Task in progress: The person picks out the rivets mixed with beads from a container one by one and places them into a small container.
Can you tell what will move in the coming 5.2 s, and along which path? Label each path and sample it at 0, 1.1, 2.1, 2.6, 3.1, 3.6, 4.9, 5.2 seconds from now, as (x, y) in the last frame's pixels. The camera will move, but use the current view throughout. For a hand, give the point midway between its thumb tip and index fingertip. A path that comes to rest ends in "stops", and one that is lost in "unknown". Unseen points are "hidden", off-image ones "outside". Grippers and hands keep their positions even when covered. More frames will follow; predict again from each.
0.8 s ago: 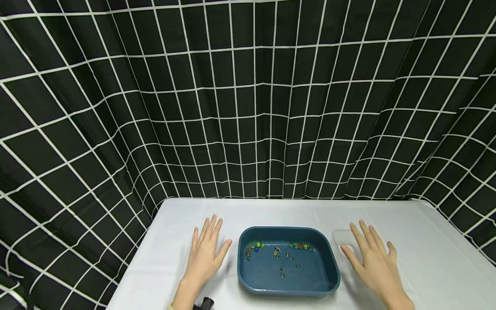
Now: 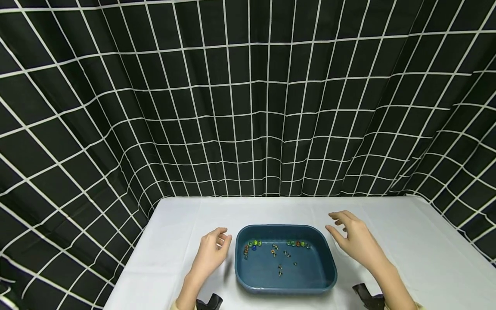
left hand: (234, 233) (242, 246) stops
right hand: (333, 222) (306, 233) (299, 240) (299, 245) (298, 252) (297, 252) (295, 260) (295, 261)

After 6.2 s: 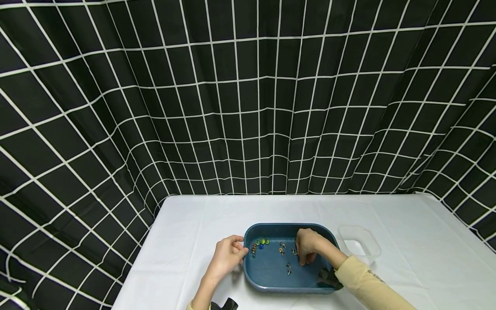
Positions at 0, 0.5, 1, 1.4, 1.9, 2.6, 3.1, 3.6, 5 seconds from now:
right hand: (306, 261) (306, 261) (303, 257) (304, 251) (308, 245) (320, 237) (333, 235) (344, 236) (354, 240)

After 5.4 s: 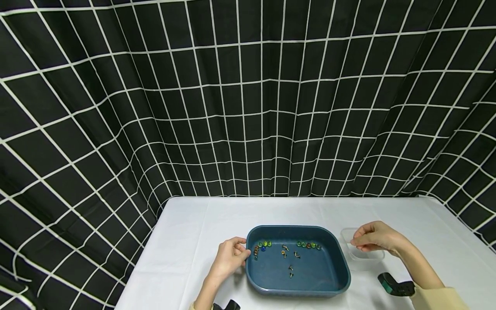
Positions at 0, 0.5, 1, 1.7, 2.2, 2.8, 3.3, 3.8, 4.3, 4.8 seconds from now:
right hand: (357, 242) (360, 242) (358, 241) (349, 236) (341, 233) (328, 233) (318, 236) (311, 241) (307, 245) (304, 249)

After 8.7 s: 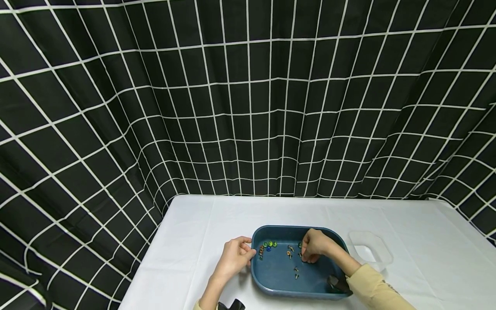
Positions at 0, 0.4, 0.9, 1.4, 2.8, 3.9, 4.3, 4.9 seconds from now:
right hand: (308, 258) (308, 259) (309, 258) (308, 254) (323, 243) (341, 238) (347, 238) (357, 240)

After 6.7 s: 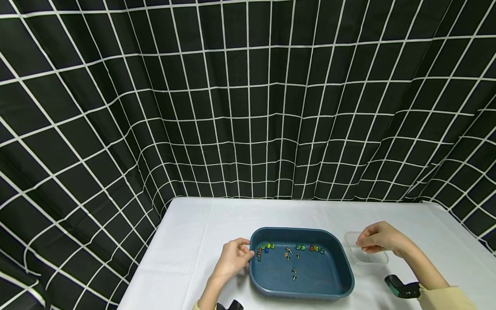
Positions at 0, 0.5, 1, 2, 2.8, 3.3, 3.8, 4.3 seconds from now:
right hand: (365, 245) (365, 244) (367, 244) (356, 238) (335, 235) (322, 239) (315, 244) (309, 249)

